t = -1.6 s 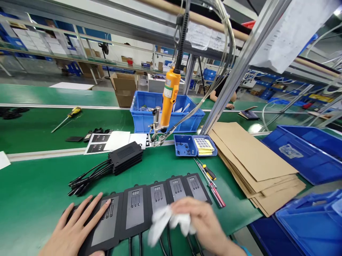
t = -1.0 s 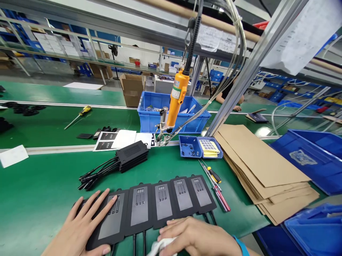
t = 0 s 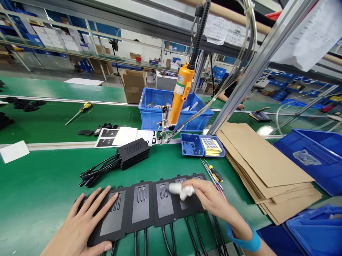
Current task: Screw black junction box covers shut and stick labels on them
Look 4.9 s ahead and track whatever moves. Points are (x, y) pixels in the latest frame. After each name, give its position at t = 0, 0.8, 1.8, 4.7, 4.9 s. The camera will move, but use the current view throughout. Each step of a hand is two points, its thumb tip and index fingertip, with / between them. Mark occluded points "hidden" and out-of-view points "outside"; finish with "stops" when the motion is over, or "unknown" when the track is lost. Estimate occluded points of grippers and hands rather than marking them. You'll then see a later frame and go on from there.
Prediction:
white wiping cloth: (181, 190) outside (185, 255) (235, 172) (235, 172)
white backing sheet with four labels: (134, 137) (134, 137) (134, 137) (176, 195) (184, 208)
black control panel label: hidden hidden hidden (201, 223) (206, 229)
black control panel label: hidden hidden hidden (187, 180) (199, 192)
black control panel label: hidden hidden hidden (165, 184) (179, 191)
left hand: (113, 241)/(117, 198) (112, 242)/(117, 198) (109, 240)/(112, 198) (180, 225)/(195, 211) (187, 234)/(188, 198)
right hand: (194, 188)/(181, 188) (192, 239)/outside outside (200, 202)/(197, 172) (205, 212)/(205, 188)

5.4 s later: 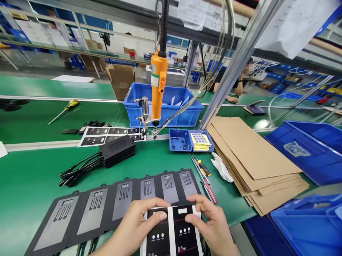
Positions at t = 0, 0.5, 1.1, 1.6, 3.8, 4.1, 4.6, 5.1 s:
white backing sheet with four labels: (171, 233) (170, 243) (182, 254) (184, 255) (162, 253) (173, 247) (176, 250) (178, 250)
black control panel label: (185, 232) (209, 186) (190, 184) stops
black control panel label: (158, 235) (160, 236) (170, 242) (171, 245) hidden (171, 189) stops
left hand: (167, 211)/(171, 209) (174, 208)/(178, 215) (180, 213)/(184, 201) (176, 214)/(187, 201) (139, 213)/(147, 208) (145, 226)/(162, 209) (148, 226)/(163, 208) (148, 227)/(165, 207)
right hand: (186, 213)/(187, 201) (212, 172)/(210, 174) (189, 170)/(189, 173) (189, 171)/(189, 173) unknown

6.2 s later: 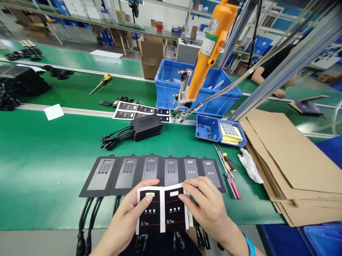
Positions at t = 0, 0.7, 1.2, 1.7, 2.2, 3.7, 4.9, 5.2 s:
white backing sheet with four labels: (162, 210) (159, 229) (160, 231) (160, 233) (160, 232) (130, 226) (139, 234) (132, 228)
black control panel label: (175, 209) (172, 162) (172, 174) (171, 174) (172, 174) (143, 177) stops
black control panel label: (150, 211) hidden hidden hidden hidden (124, 235) (144, 174) (140, 174)
left hand: (156, 191)/(158, 182) (150, 199)/(158, 187) (145, 202)/(159, 188) (141, 207)/(163, 190) (141, 207)/(165, 190) (119, 193)/(122, 195) (116, 211)/(141, 191) (119, 201)/(133, 190)
right hand: (186, 193)/(183, 188) (177, 156)/(180, 159) (174, 158)/(177, 161) (173, 158)/(176, 162) (173, 160)/(175, 161) (151, 212)/(150, 216) (151, 164)/(153, 163) (148, 180)/(150, 163)

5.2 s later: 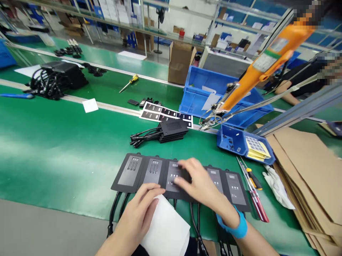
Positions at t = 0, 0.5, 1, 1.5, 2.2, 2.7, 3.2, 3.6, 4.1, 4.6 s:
white backing sheet with four labels: (165, 229) (302, 115) hidden hidden hidden hidden hidden hidden hidden hidden
white backing sheet with six labels: (166, 114) (166, 114) (166, 114) (165, 114) (144, 123) (143, 123) (129, 131) outside (109, 225) (130, 224)
black control panel label: hidden hidden hidden hidden hidden hidden (139, 152) (134, 239) (148, 207) (152, 173)
black control panel label: hidden hidden hidden hidden hidden hidden (111, 146) (71, 246) (92, 222) (122, 223)
left hand: (151, 199)/(163, 191) (149, 150)/(149, 136) (158, 116)/(157, 108) (161, 106)/(161, 100) (141, 121)/(138, 111) (138, 117)/(132, 115) (120, 123)/(102, 107) (63, 211)/(74, 175) (110, 192)/(119, 192) (129, 200)/(141, 185)
right hand: (177, 183)/(178, 166) (295, 126)/(288, 120) (242, 120)/(244, 108) unknown

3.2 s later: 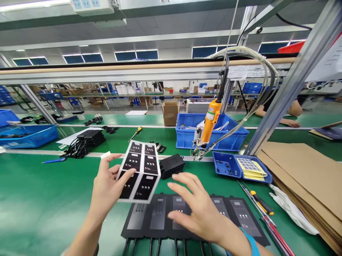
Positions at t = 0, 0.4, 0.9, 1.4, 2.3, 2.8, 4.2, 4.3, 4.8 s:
white backing sheet with six labels: (139, 171) (127, 249) outside outside outside outside outside stops
black control panel label: (145, 187) (142, 250) (151, 236) (156, 210) (155, 211) (156, 212) (140, 208) stops
black control panel label: (127, 185) (107, 254) outside outside outside outside (122, 255) outside (119, 254)
left hand: (133, 167)/(122, 159) (105, 226)/(108, 205) (124, 232)/(130, 235) (139, 249)/(150, 228) (140, 247)/(150, 231) (131, 253)/(151, 234) (120, 234)/(123, 239) (119, 234)/(122, 242) (118, 235)/(119, 245)
right hand: (172, 215)/(170, 189) (149, 234)/(151, 214) (163, 201)/(161, 205) (162, 193)/(165, 197) (161, 196)/(164, 200) (163, 196)/(164, 200) (135, 236)/(133, 225) (135, 235)/(134, 228) (136, 240)/(130, 241)

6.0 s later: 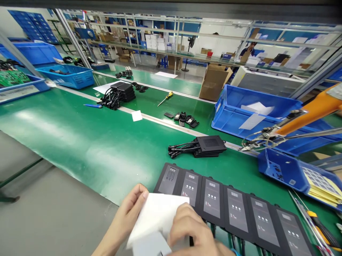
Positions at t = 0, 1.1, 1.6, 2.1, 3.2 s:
white backing sheet with six labels: (158, 217) (152, 234) stops
black control panel label: (151, 245) (168, 182) stops
left hand: (148, 189)/(144, 201) (153, 202)/(157, 194) (153, 200)/(158, 194) (153, 201)/(158, 195) (152, 201)/(159, 191)
right hand: outside (174, 166)/(174, 169) stops

